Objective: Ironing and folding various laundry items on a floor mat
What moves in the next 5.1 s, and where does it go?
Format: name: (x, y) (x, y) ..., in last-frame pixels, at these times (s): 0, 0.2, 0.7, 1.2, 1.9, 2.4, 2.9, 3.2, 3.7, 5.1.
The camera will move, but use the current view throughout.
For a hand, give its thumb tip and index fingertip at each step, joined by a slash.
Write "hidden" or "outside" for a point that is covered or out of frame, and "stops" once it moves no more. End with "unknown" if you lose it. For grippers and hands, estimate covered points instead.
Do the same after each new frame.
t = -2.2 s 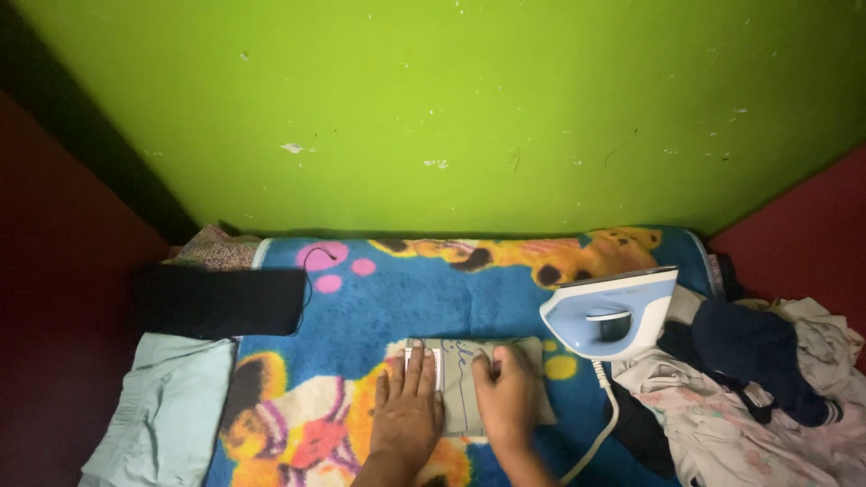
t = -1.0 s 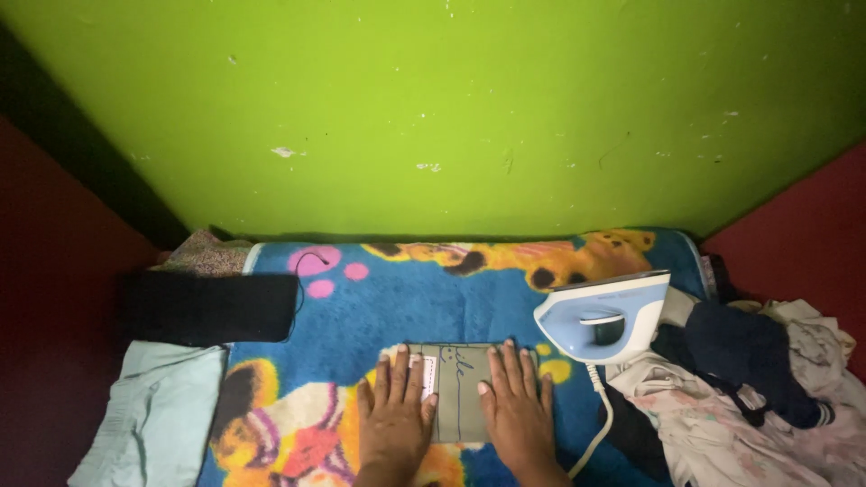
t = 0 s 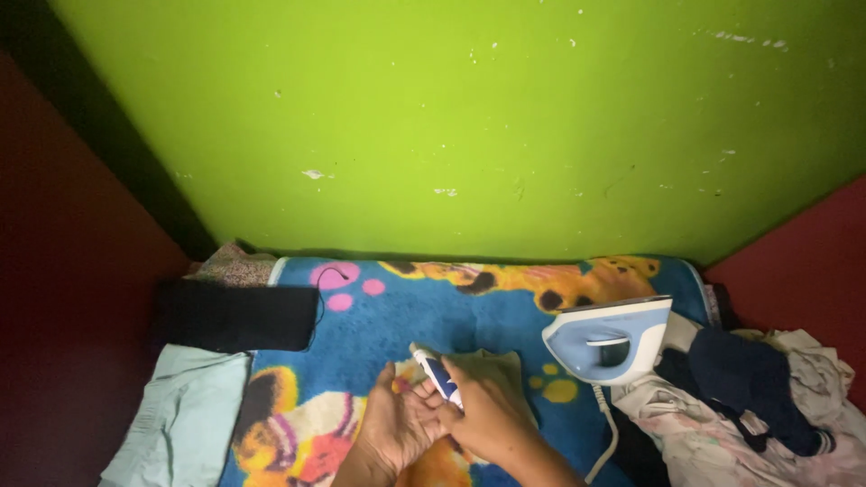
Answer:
olive folded shirt with white patch: (474, 386) (454, 364) (397, 332) (307, 310) (242, 308) (231, 307) stops
navy briefs with lettered waistband: (746, 377) (746, 377) (746, 377) (746, 377) (746, 377) (746, 377) (746, 377) (746, 377) (746, 377) (662, 407)
left hand: (391, 361)/(451, 374) (381, 349)/(446, 353) (355, 311)/(384, 304) (253, 302)/(273, 293) (191, 315)/(193, 295) (251, 320)/(213, 280) (278, 331)/(239, 296) (376, 347)/(342, 306) (492, 356)/(465, 311) (533, 378)/(511, 321)
right hand: (442, 403)/(432, 351) (444, 395)/(431, 374) (473, 345)/(478, 312) (370, 326)/(378, 286) (302, 327)/(303, 290) (294, 340)/(290, 303) (321, 345)/(331, 307) (437, 356)/(450, 325) (620, 389)/(633, 375) (684, 413)/(684, 398)

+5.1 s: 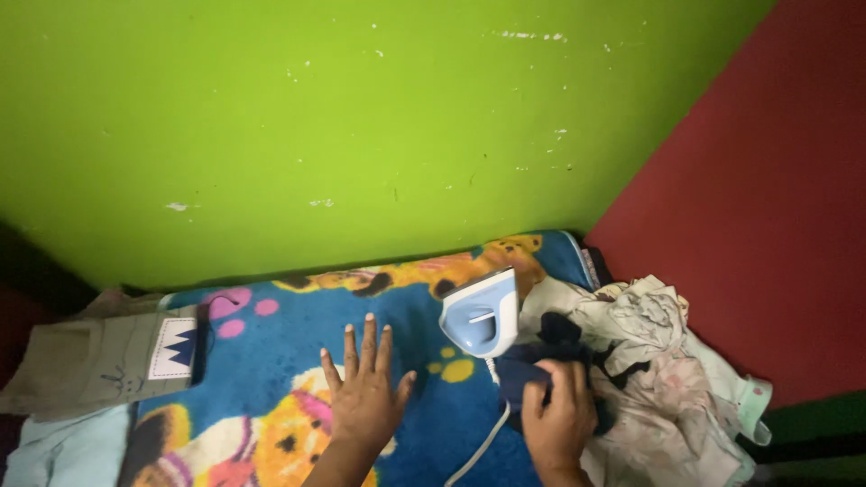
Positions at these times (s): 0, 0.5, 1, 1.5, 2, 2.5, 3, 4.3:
navy briefs with lettered waistband: (544, 379) (356, 365) (345, 392) (337, 380) (334, 373) (332, 339) (331, 346) (343, 394)
left hand: (411, 375)/(386, 324) (345, 454)/(308, 370) (232, 384)/(220, 378) (281, 475)/(287, 421) (248, 435)/(241, 396) (221, 337)/(217, 304) (217, 408)/(232, 389) (312, 424)/(294, 379)
right hand: (541, 379)/(541, 366) (355, 350)/(369, 341) (374, 299)/(391, 284) (368, 457)/(366, 396) (386, 446)/(366, 401) (435, 331)/(417, 307) (431, 373)/(405, 360) (355, 398)/(360, 356)

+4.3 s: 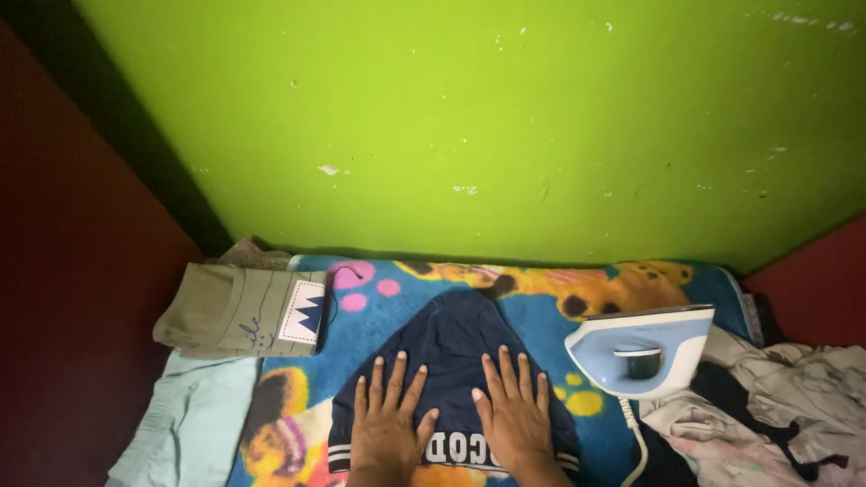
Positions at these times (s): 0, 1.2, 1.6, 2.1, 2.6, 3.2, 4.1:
navy briefs with lettered waistband: (453, 383) (456, 415) (456, 409) (459, 410) (488, 415) (486, 410) (456, 395)
left hand: (434, 412)/(422, 362) (437, 402)/(440, 356) (427, 398)/(399, 355) (395, 392)/(354, 356) (427, 380)/(428, 394) (480, 433)/(460, 381) (385, 378)/(405, 374)
right hand: (477, 395)/(487, 353) (482, 393)/(473, 365) (492, 398)/(508, 357) (431, 413)/(438, 369) (443, 414)/(446, 371) (502, 417)/(515, 377) (438, 410)/(435, 391)

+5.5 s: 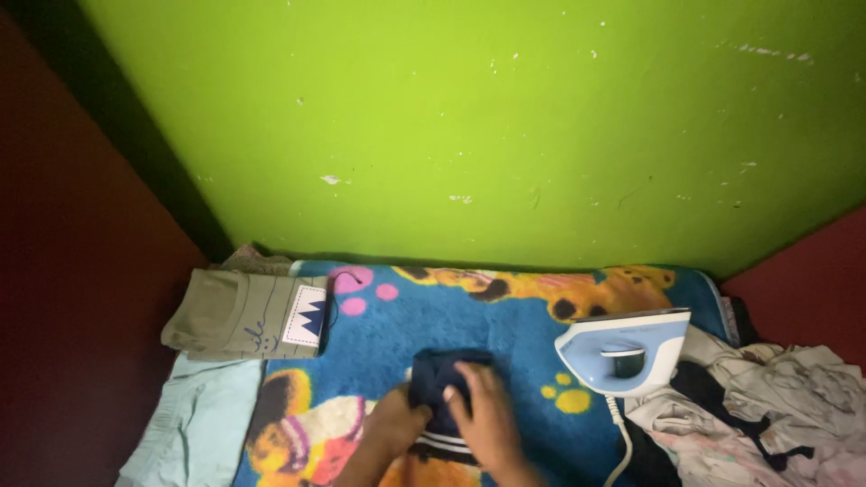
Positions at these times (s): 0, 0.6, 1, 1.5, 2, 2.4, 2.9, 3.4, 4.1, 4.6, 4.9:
navy briefs with lettered waistband: (449, 399) (418, 342) (378, 293) (381, 316) (375, 313) (367, 304) stops
small white animal-print garment: (774, 386) (774, 386) (774, 386) (774, 386) (774, 386) (774, 386) (774, 386) (774, 386) (788, 388) (768, 380) (669, 424)
left hand: (426, 413)/(421, 393) (370, 344)/(385, 321) (353, 309)/(358, 297) (363, 330)/(370, 293) (384, 339)/(370, 300) (414, 346)/(397, 302) (522, 393)/(508, 345) (592, 400)/(579, 348) (581, 394)/(570, 338) (584, 391)/(571, 337) (573, 378)/(563, 340)
right hand: (450, 390)/(461, 364) (455, 330)/(442, 335) (402, 321)/(406, 312) (395, 353)/(400, 337) (419, 367)/(432, 331) (454, 365)/(465, 333) (608, 414)/(619, 401) (775, 393)/(809, 372) (773, 400)/(806, 377) (748, 381)/(772, 371) (705, 380)/(725, 369)

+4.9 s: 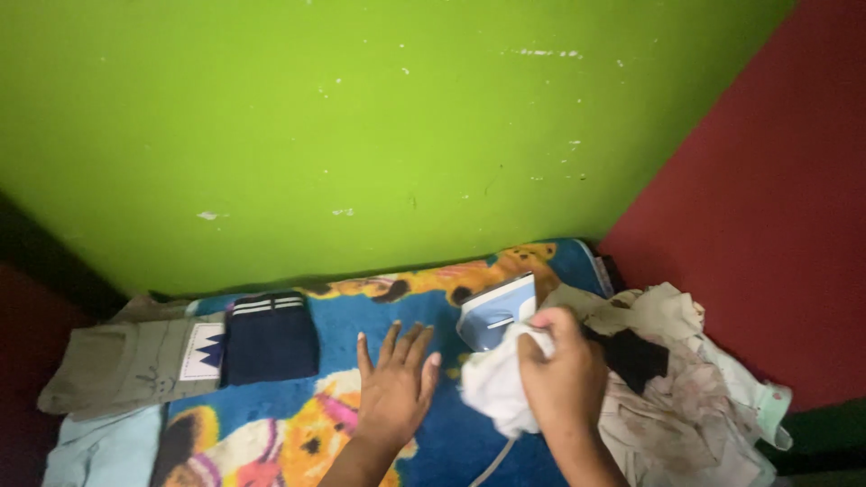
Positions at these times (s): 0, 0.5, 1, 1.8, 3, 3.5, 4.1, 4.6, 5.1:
small white animal-print garment: (505, 379) (363, 328) (364, 348) (393, 343) (353, 316) (343, 326) (344, 321) (377, 313) (373, 341)
left hand: (435, 360)/(426, 328) (348, 317)/(368, 334) (332, 323)/(354, 329) (361, 314)/(387, 317) (294, 317)/(328, 331) (264, 302)/(304, 304) (305, 282)/(341, 281) (377, 339)/(384, 328) (363, 314)/(375, 328)
right hand: (526, 334)/(538, 321) (368, 363)/(362, 341) (381, 353)/(375, 330) (408, 303)/(391, 311) (386, 290)/(361, 292) (424, 285)/(428, 290) (374, 300)/(356, 306) (394, 289)/(387, 293) (393, 284)/(372, 294)

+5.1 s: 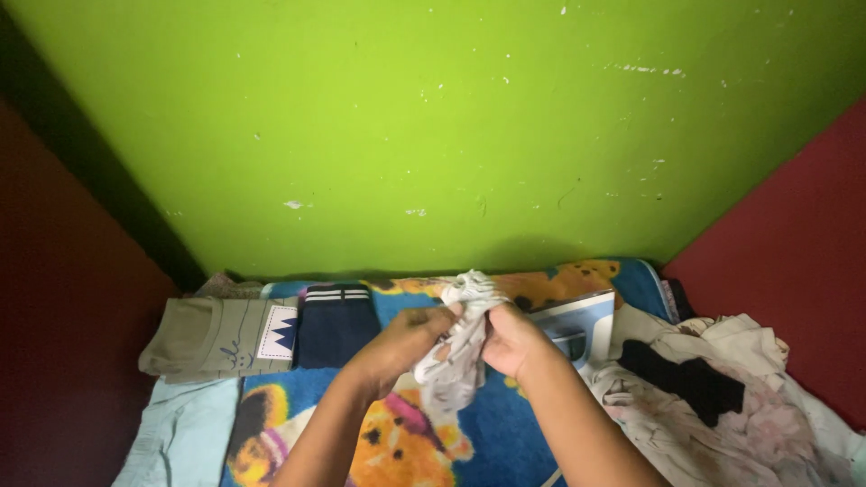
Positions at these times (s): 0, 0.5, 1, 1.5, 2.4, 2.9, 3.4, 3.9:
small white animal-print garment: (457, 338) (449, 330) (446, 313) (462, 292) (441, 364) (448, 383) (437, 381) (431, 378)
left hand: (457, 311)/(464, 326) (395, 275)/(402, 301) (380, 268)/(386, 285) (392, 267)/(400, 248) (403, 408)/(393, 409) (399, 379)/(414, 350) (379, 369)/(387, 357) (367, 353)/(358, 341)
right hand: (477, 285)/(455, 292) (481, 304)/(457, 312) (523, 269)/(516, 256) (543, 260)/(537, 249) (494, 392)/(492, 389) (504, 394)/(500, 407) (484, 393)/(486, 407) (488, 410)/(491, 414)

